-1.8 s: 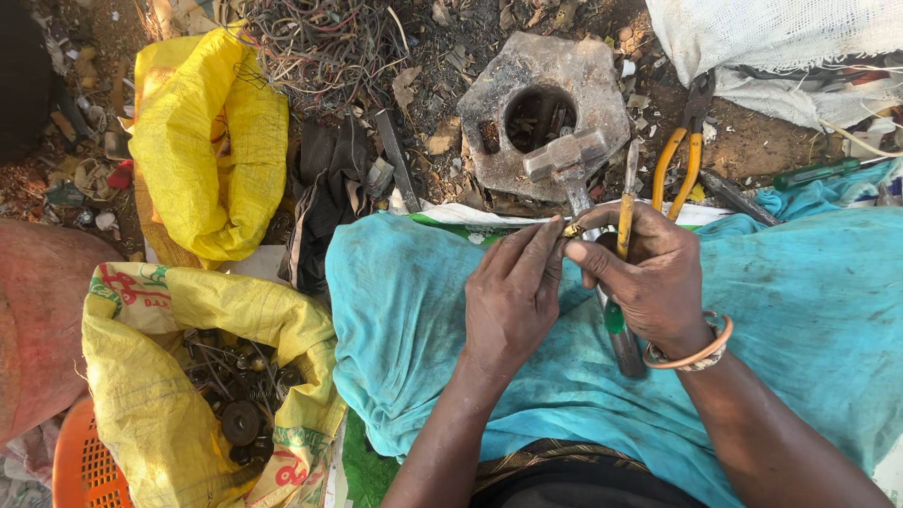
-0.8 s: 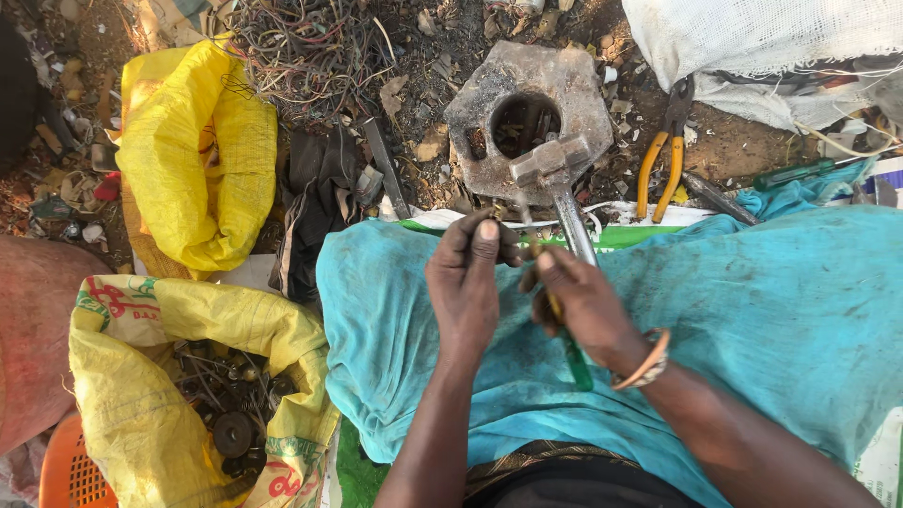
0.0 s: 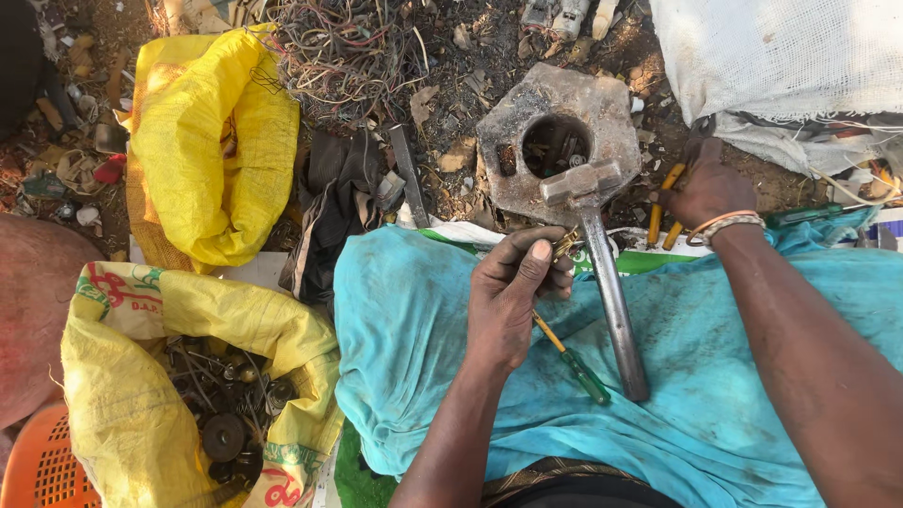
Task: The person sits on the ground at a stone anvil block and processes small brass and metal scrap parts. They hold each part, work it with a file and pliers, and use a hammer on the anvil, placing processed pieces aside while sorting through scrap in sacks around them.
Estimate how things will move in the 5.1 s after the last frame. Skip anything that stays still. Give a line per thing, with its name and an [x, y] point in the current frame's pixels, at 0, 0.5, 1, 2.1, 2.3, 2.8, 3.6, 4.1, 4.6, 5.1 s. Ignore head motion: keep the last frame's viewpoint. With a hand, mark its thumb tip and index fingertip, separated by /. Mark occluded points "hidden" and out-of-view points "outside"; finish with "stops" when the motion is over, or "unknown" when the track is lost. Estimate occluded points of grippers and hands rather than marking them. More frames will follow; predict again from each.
small brass part: [566, 243] [546, 233] hidden hidden hidden hidden hidden [517, 195] [511, 203] [505, 211]
yellow-handled pliers: [681, 181] [695, 149] [611, 233] [602, 247] [603, 249] [593, 245] [596, 243] [587, 245] stops
left hand: [542, 249]/[558, 237] [530, 239]/[536, 225] [505, 214]/[493, 188] [526, 220]/[519, 205] [532, 220]/[524, 203] [520, 210]/[514, 191] [520, 210]/[522, 182] [532, 204]/[509, 185] [508, 226]/[514, 189] [493, 209]/[496, 206]
right hand: [655, 194]/[704, 148] [687, 203]/[673, 177] [609, 252]/[590, 196] [610, 267]/[591, 215] [608, 267]/[591, 216] [590, 265]/[586, 221] [591, 261]/[585, 215] [595, 265]/[584, 216] [571, 266]/[580, 221] [571, 263]/[578, 230]

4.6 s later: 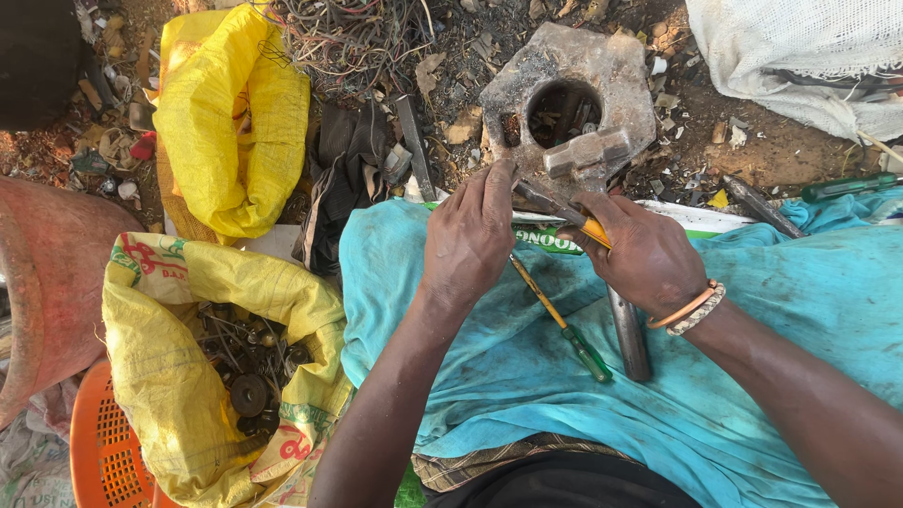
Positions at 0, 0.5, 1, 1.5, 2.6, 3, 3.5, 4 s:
small brass part: [501, 174] [494, 183] [584, 201] [588, 202] [511, 166] [512, 165] [520, 164] [522, 163]
yellow-handled pliers: [583, 222] [580, 223] [654, 154] [668, 145] [601, 199] [593, 206] stops
left hand: [500, 199]/[505, 160] [480, 181]/[486, 178] [572, 204]/[572, 176] [565, 208]/[568, 193] [513, 184]/[500, 164] [511, 185]/[500, 159] stops
right hand: [570, 241]/[581, 193] [568, 238]/[577, 203] [604, 198]/[612, 178] [612, 199]/[624, 167] [590, 213]/[590, 172] [594, 222]/[581, 172] stops

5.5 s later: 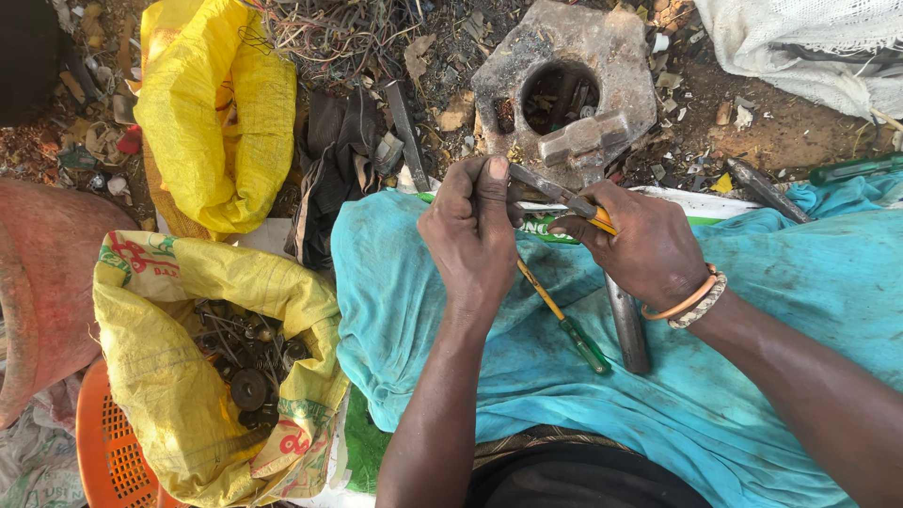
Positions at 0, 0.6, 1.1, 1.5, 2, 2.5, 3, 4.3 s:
small brass part: hidden [522, 141] [598, 174] [618, 178] [608, 191] [605, 186] [602, 180] [486, 190]
yellow-handled pliers: [590, 212] [588, 204] [668, 147] [691, 146] [672, 184] [673, 187] [689, 144] [694, 149]
left hand: [499, 163]/[501, 172] [508, 161]/[504, 153] [579, 187]/[580, 168] [609, 194]/[600, 173] [597, 194]/[598, 171] [593, 194]/[590, 179] [585, 203]/[593, 169] [490, 205]/[484, 164]
right hand: [556, 232]/[582, 206] [561, 219]/[574, 188] [606, 199]/[617, 150] [613, 200]/[635, 158] [607, 204]/[629, 171] [605, 202]/[633, 175] [611, 199]/[635, 158] [683, 178]/[687, 167]

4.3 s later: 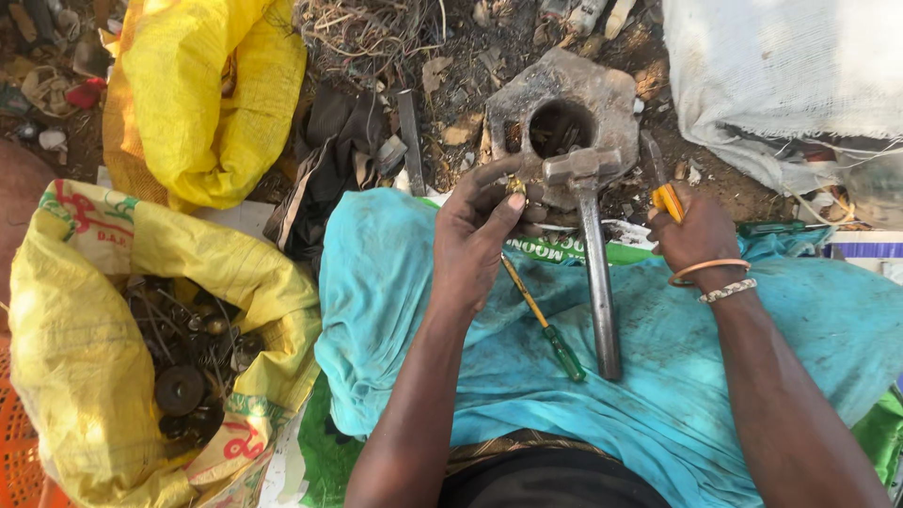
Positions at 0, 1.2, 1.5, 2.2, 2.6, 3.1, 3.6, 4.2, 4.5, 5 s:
small brass part: [516, 185] [597, 221] [601, 226] [617, 216] [584, 214] [606, 225] [619, 229] [610, 237] [625, 250] [635, 267]
yellow-handled pliers: [665, 190] [618, 311] [629, 307] [626, 310] [660, 304] [618, 315] [630, 316] [636, 314] [674, 299] [743, 257]
left hand: [520, 199]/[517, 162] [585, 230]/[601, 207] [591, 237]/[602, 211] [605, 229]/[623, 203] [578, 224]/[585, 193] [600, 243]/[609, 207] [592, 257]/[622, 211] [605, 251]/[616, 218] [617, 261]/[623, 238] [631, 281]/[628, 266]
right hand: [655, 213]/[657, 206] [630, 341]/[609, 299] [630, 337]/[619, 291] [629, 325]/[588, 310] [660, 325]/[628, 292] [625, 341]/[603, 310] [627, 332]/[594, 321] [608, 325]/[617, 292] [635, 320]/[640, 291] [654, 281]/[697, 244]

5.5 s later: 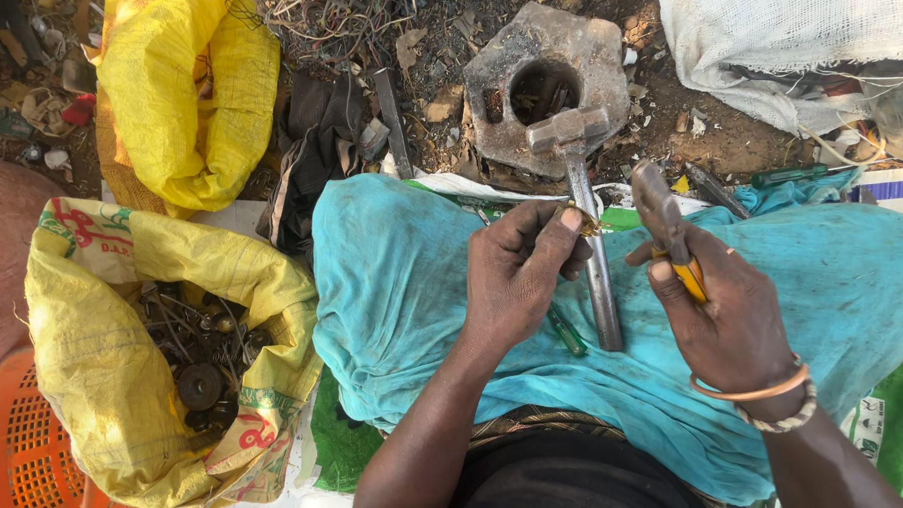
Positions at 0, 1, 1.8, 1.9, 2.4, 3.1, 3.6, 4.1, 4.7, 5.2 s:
small brass part: [588, 223] [565, 211] [577, 263] [581, 264] [566, 250] [558, 243] [571, 289] [590, 248] [581, 200] [604, 177]
yellow-handled pliers: [677, 257] [662, 253] [658, 279] [668, 271] [666, 275] [654, 278] [660, 305] [649, 283] [655, 188] [684, 181]
left hand: [571, 215]/[585, 225] [570, 227]/[548, 231] [569, 258]/[564, 261] [573, 257]/[566, 280] [558, 247]/[550, 250] [557, 260]/[538, 258] [569, 289]/[564, 276] [581, 249]/[584, 239] [585, 212]/[568, 181] [596, 185]/[583, 165]
right hand: [650, 265]/[655, 225] [651, 273]/[654, 215] [622, 308]/[622, 281] [622, 303]/[627, 278] [643, 285]/[636, 237] [671, 294]/[642, 239] [644, 318]/[641, 276] [613, 289]/[630, 256] [597, 195]/[630, 174] [626, 189]/[659, 173]

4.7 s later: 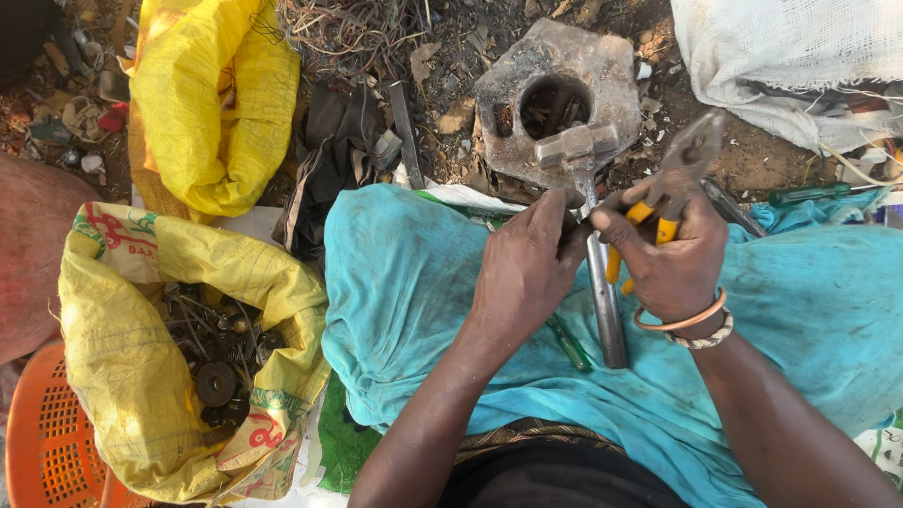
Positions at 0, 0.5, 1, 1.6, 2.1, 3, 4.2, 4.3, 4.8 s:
small brass part: [584, 219] [608, 196] [611, 199] [609, 203] [603, 209] [556, 197] [601, 206] [606, 210] [568, 167]
yellow-handled pliers: [659, 209] [690, 202] [687, 206] [684, 204] [643, 212] [588, 255] [601, 281] [603, 286] [596, 259]
left hand: [587, 231]/[571, 199] [599, 204]/[586, 184] [605, 224]/[604, 194] [619, 217]/[602, 192] [609, 238]/[610, 200] [558, 216]/[565, 171] [585, 217]/[611, 209] [591, 217]/[614, 209] [559, 191]/[567, 155]
right hand: [600, 213]/[634, 193] [631, 208]/[665, 193] [625, 213]/[657, 194] [626, 213]/[658, 194] [614, 225]/[615, 194] [583, 269]/[564, 235] [562, 310]/[576, 313] [561, 315]/[574, 316] [591, 280]/[564, 250]

